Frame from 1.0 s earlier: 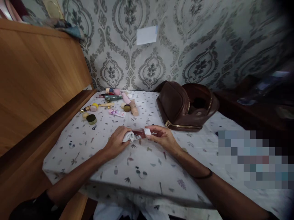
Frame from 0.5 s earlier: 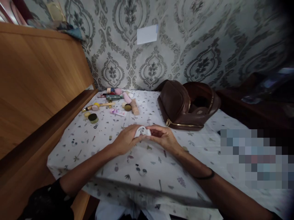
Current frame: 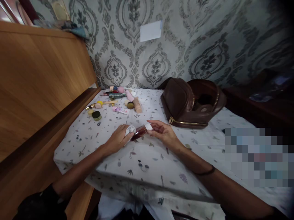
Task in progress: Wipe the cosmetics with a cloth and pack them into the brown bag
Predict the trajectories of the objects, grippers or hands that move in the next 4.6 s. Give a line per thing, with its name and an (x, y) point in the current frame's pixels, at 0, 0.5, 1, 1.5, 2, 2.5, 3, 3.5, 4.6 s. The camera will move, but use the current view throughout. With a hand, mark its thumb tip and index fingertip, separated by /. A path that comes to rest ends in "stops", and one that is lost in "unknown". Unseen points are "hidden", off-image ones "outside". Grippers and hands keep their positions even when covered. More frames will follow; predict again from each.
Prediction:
dark red bottle with white cap: (141, 131) (143, 132) (146, 135) (148, 139) (150, 142) (148, 140) (149, 133) (153, 131) (155, 128)
small white cloth: (130, 131) (136, 134) (135, 121) (142, 129) (141, 123) (139, 121) (133, 127) (142, 133) (143, 136)
left hand: (133, 132)/(133, 133) (139, 135)/(141, 127) (138, 123)/(138, 116) (145, 131)/(141, 132) (142, 122)/(144, 122) (138, 117)/(142, 121) (133, 119)/(135, 121) (146, 132)/(147, 123) (148, 133)/(149, 125)
right hand: (147, 132)/(146, 123) (145, 134)/(143, 125) (144, 138)/(142, 131) (143, 143)/(143, 136) (147, 128)/(140, 144) (150, 135)/(140, 136) (147, 132)/(144, 127) (149, 133)/(150, 125) (149, 130)/(154, 124)

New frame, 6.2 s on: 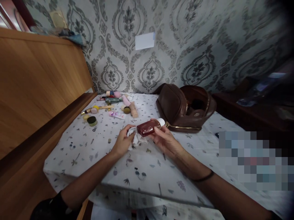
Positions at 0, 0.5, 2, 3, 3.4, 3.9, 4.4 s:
dark red bottle with white cap: (150, 127) (150, 129) (147, 130) (163, 127) (199, 95) (207, 92) hidden
small white cloth: (135, 136) (135, 135) (134, 134) (146, 140) (170, 114) hidden hidden
left hand: (137, 131)/(137, 129) (137, 134)/(137, 131) (142, 137)/(140, 124) (155, 127)/(153, 131) (181, 107)/(181, 114) (181, 128)/(196, 122) (177, 130)/(195, 121)
right hand: (154, 127)/(151, 121) (146, 134)/(152, 123) (154, 125)/(149, 123) (169, 129)/(162, 119) (201, 89)/(197, 88) (208, 85)/(204, 89) (199, 103)/(197, 103)

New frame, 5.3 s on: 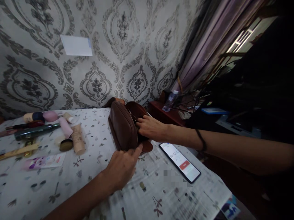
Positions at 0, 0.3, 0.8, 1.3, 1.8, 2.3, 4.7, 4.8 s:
left hand: (133, 160)/(141, 145) (133, 160)/(141, 145) (133, 158)/(141, 145) (130, 161)/(141, 144) (132, 159)/(141, 144) (132, 159)/(141, 143) outside outside
right hand: (142, 133)/(145, 134) (140, 132)/(140, 133) (142, 133)/(139, 133) (143, 132)/(139, 132) (145, 132)/(146, 134) (145, 133)/(149, 135) (148, 127)/(139, 131) (149, 130)/(138, 135)

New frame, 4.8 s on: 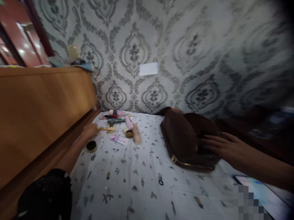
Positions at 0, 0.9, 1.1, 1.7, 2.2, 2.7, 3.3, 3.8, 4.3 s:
small white cloth: hidden hidden (119, 139) (132, 158) (134, 162) (137, 166) (141, 172) (136, 168) (132, 165)
small jar with yellow lid: hidden hidden (129, 143) (143, 167) (144, 168) (145, 169) (147, 169) (142, 173) (141, 173)
right hand: (217, 149)/(197, 149) (220, 151)/(200, 147) (177, 169)/(169, 159) (140, 174)/(141, 164) (141, 170)/(144, 170) (141, 173)/(142, 162) (143, 172)/(142, 162) (142, 176)/(141, 165) (142, 179)/(141, 166)

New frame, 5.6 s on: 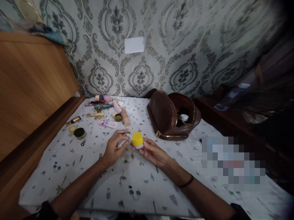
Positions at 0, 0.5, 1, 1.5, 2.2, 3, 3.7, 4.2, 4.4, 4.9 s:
small white cloth: (124, 141) (126, 141) (129, 142) (128, 145) (127, 145) (128, 144) (131, 147) (130, 145) (132, 147) (126, 143)
small jar with yellow lid: (137, 140) (138, 142) (139, 143) (136, 146) (135, 145) (138, 145) (139, 145) (137, 145) (138, 145) (134, 143)
left hand: (127, 141)/(129, 141) (129, 139)/(132, 136) (130, 142)/(135, 138) (131, 143)/(136, 141) (127, 146)/(129, 140) (130, 143)/(132, 140) (129, 145)/(133, 147) (128, 144)/(133, 142) (130, 146)/(135, 145) (125, 141)/(129, 141)
right hand: (142, 142)/(135, 139) (139, 145)/(134, 138) (137, 148)/(136, 138) (133, 153)/(134, 142) (133, 150)/(134, 141) (136, 150)/(136, 140) (137, 150)/(136, 140) (136, 152)/(134, 140) (136, 153)/(135, 140) (131, 148)/(133, 140)

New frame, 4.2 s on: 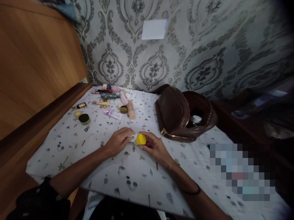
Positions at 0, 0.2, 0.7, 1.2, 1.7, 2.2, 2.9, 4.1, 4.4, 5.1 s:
small white cloth: (133, 138) (136, 141) (130, 136) (130, 136) (133, 136) (139, 143) (137, 141) (137, 140) (133, 134) (136, 134)
left hand: (132, 137)/(137, 136) (134, 139)/(139, 139) (129, 134)/(133, 134) (128, 134)/(132, 135) (133, 134)/(137, 135) (137, 140)/(143, 141) (135, 139)/(140, 139) (136, 140)/(142, 139) (132, 133)/(136, 131) (133, 136)/(140, 133)
right hand: (139, 146)/(138, 134) (138, 147)/(139, 135) (134, 141)/(137, 134) (137, 142)/(139, 132) (137, 141)/(138, 131) (138, 142)/(139, 135) (139, 141)/(139, 132) (139, 141)/(140, 134) (140, 138)/(141, 135) (145, 132)/(140, 136)

